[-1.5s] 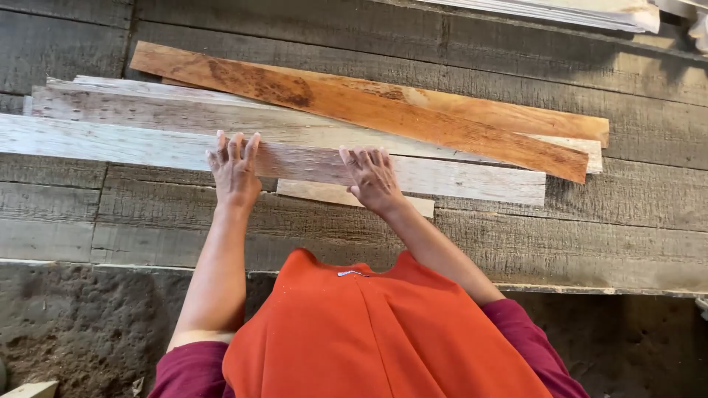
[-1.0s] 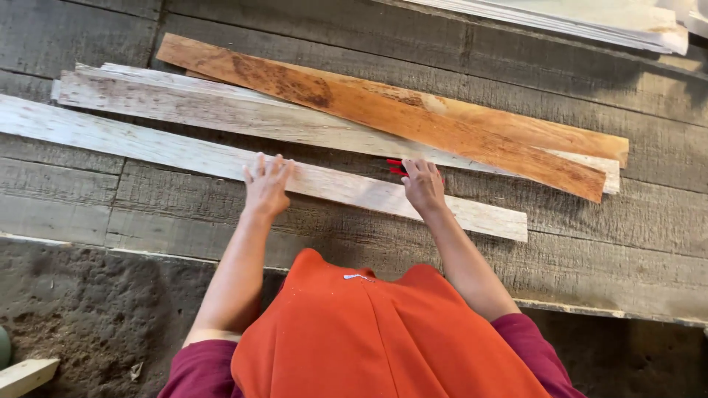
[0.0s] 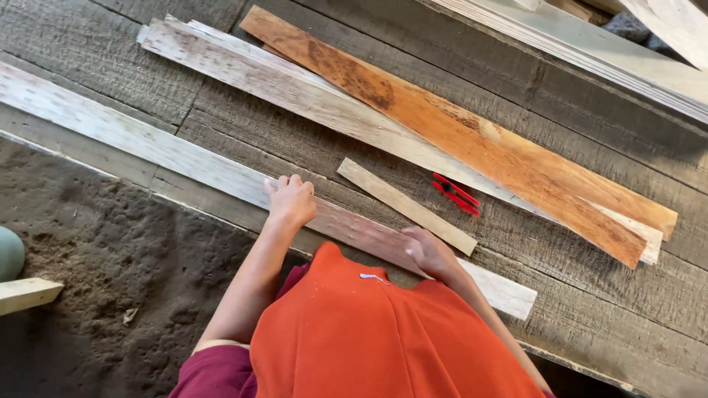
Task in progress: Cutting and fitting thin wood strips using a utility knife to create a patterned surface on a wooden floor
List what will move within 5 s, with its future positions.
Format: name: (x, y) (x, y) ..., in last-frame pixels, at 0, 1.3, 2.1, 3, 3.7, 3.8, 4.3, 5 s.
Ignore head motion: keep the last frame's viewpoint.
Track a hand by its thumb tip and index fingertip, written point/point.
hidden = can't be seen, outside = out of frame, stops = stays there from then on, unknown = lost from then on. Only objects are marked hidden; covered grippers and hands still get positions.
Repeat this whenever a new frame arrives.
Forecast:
long whitish wood strip: (249, 184) (160, 184) (146, 173) (188, 188) (217, 198) (222, 200) (213, 198) (223, 197)
long pale speckled wood strip: (382, 134) (382, 134) (382, 134) (382, 134) (382, 134) (382, 134) (382, 134) (402, 134)
left hand: (311, 200)/(307, 197) (293, 218)/(275, 202) (280, 214)/(248, 190) (277, 215)/(276, 203) (324, 236)/(329, 229) (324, 234)/(329, 229) (340, 232)/(334, 224) (414, 201)/(412, 193)
right hand: (408, 249)/(403, 228) (371, 252)/(362, 238) (357, 251)/(352, 233) (392, 275)/(396, 255) (432, 291)/(438, 273) (433, 290)/(438, 274) (458, 229)/(459, 222) (466, 190)/(477, 158)

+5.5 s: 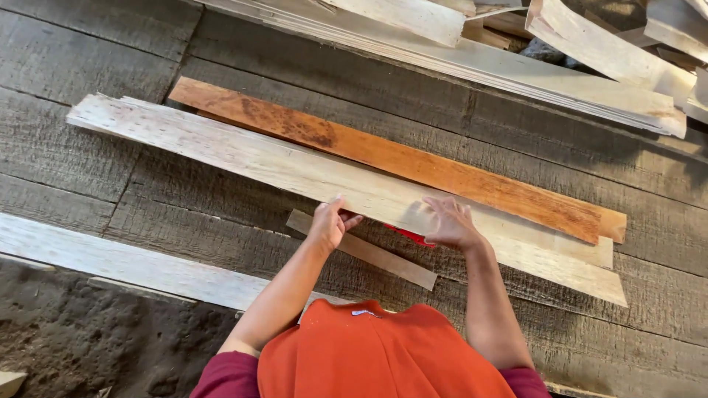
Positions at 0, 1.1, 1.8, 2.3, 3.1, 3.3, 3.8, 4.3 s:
long pale speckled wood strip: (337, 186) (294, 202) (269, 175) (286, 167) (311, 198) (338, 219) (429, 261) (514, 311)
left hand: (338, 196)/(338, 200) (269, 202)/(277, 203) (296, 192)/(290, 193) (320, 198)/(315, 193) (325, 213)/(328, 218) (347, 234)/(351, 240) (284, 219)/(291, 215) (309, 248)/(308, 248)
right hand: (426, 242)/(423, 201) (395, 252)/(386, 222) (382, 240)/(366, 215) (428, 231)/(424, 214) (406, 266)/(415, 217) (403, 274)/(402, 221) (433, 277)/(425, 234) (403, 265)/(409, 257)

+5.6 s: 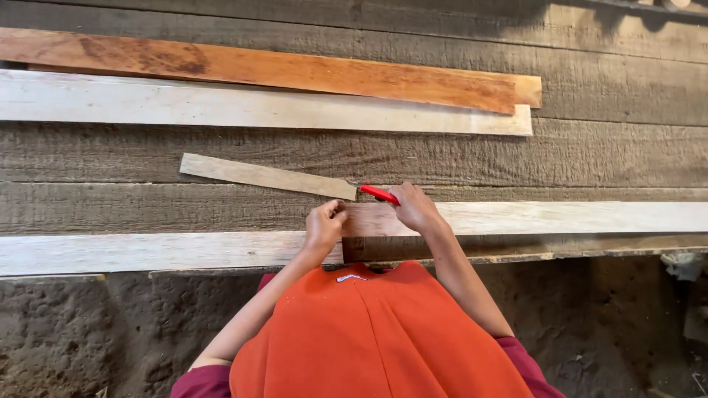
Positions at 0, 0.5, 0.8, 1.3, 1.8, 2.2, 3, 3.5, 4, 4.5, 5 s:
long pale speckled wood strip: (542, 218) (550, 239) (556, 239) (568, 241) (589, 240) (601, 241) (597, 242) (587, 241) (556, 251) (500, 239) (500, 239)
pale wood strip with notched end: (243, 107) (243, 107) (243, 107) (243, 107) (243, 107) (243, 107) (243, 107) (243, 107) (243, 107) (257, 124) (252, 122)
red utility knife: (382, 195) (399, 216) (402, 222) (419, 229) (435, 229) (441, 227) (445, 223) (453, 227) (388, 202) (251, 131) (227, 118)
left hand: (347, 213)/(346, 205) (355, 241)/(354, 234) (359, 238)/(363, 235) (365, 240)/(362, 230) (390, 240)/(384, 233) (390, 233)/(389, 234) (386, 233)/(387, 233) (387, 251)/(388, 236) (370, 229)/(371, 228) (275, 199)/(279, 195) (227, 150)/(234, 148)
right hand: (392, 204)/(394, 201) (408, 225)/(407, 219) (411, 230)/(408, 224) (418, 233)/(416, 228) (427, 230)/(426, 228) (420, 229)/(424, 227) (425, 230)/(427, 224) (434, 234)/(433, 227) (378, 203)/(382, 197) (319, 156)/(319, 132) (320, 136)/(315, 127)

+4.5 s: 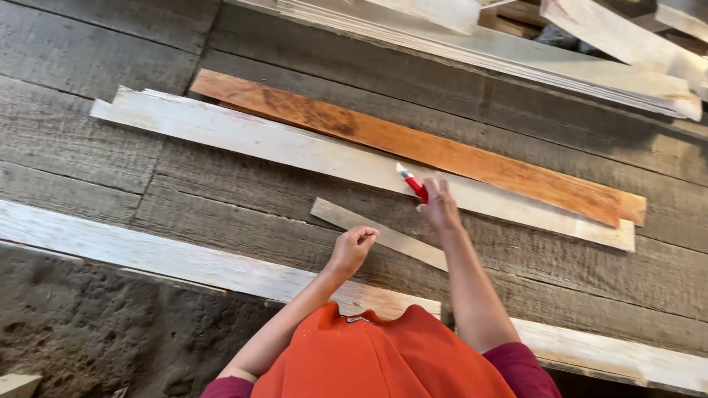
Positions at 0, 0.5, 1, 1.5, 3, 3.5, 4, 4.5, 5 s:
pale wood strip with notched end: (360, 166) (347, 161) (347, 184) (479, 242) (490, 228) (476, 208) (491, 213) (553, 234) (534, 234)
short wooden guide slat: (385, 235) (385, 235) (385, 235) (385, 235) (385, 235) (379, 214) (435, 198) (495, 177) (461, 194)
red utility knife: (417, 188) (415, 181) (418, 181) (404, 196) (399, 193) (369, 211) (449, 198) (506, 198) (476, 192)
left hand: (375, 238)/(378, 235) (350, 189)/(346, 185) (355, 194)/(358, 197) (396, 233)/(408, 246) (351, 186)/(351, 184) (307, 192)/(306, 180) (383, 202)/(387, 158) (449, 199)/(454, 186) (352, 228)/(345, 207)
right hand: (419, 207)/(424, 186) (423, 190)/(422, 181) (412, 201)/(410, 193) (411, 204)/(407, 199) (397, 197)/(402, 187) (384, 223)/(379, 211) (439, 207)/(444, 201) (491, 197)/(494, 201) (461, 195)/(466, 196)

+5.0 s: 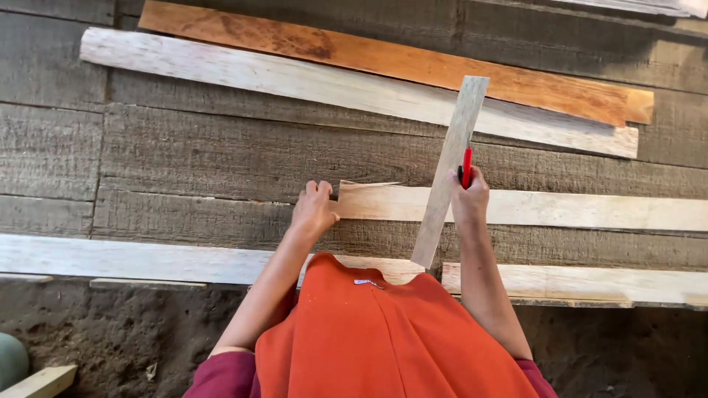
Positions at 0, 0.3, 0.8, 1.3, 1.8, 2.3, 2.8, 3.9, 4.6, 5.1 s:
pale wood strip with notched end: (531, 208) (550, 216) (575, 216) (566, 213) (572, 212) (589, 217) (606, 220) (581, 194) stops
short wooden guide slat: (449, 171) (437, 190) (500, 197) (476, 185) (442, 178) (479, 211) (641, 254) (574, 179) (568, 184) (554, 187)
red utility knife: (466, 168) (458, 176) (486, 194) (473, 186) (413, 213) (425, 212) (460, 213) (468, 214) (497, 214) (461, 195)
left hand: (337, 217)/(327, 195) (366, 205)/(364, 199) (392, 186)/(392, 180) (384, 180)/(390, 174) (396, 208)/(401, 180) (391, 210)/(401, 176) (408, 185)/(403, 180) (444, 214)/(438, 169) (436, 215)/(438, 171) (433, 217)/(439, 176)
right hand: (449, 173)/(455, 173) (441, 185)/(444, 183) (468, 200)/(471, 200) (457, 191)/(461, 188) (394, 226)/(420, 213) (411, 227)/(431, 213) (448, 228)/(466, 209) (456, 212)/(456, 214) (504, 198)/(492, 203) (456, 198)/(465, 177)

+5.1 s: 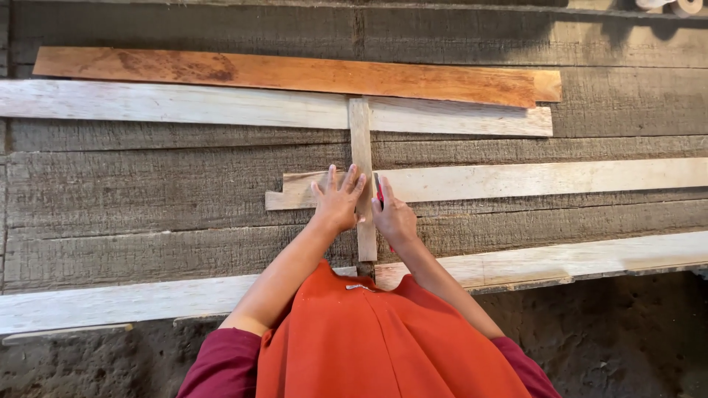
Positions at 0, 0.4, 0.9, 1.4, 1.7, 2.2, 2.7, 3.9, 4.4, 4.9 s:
red utility knife: (379, 196) (378, 195) (377, 202) (378, 226) (381, 224) (379, 197) (382, 202) (384, 199) (380, 198) (382, 236)
right hand: (373, 199)/(383, 178) (370, 196)/(377, 175) (373, 203)/(380, 184) (373, 227)/(382, 207) (381, 222)/(388, 201) (371, 197)/(379, 176) (370, 197)/(375, 177) (376, 195)/(384, 174) (370, 197)/(377, 177) (376, 233)/(381, 213)

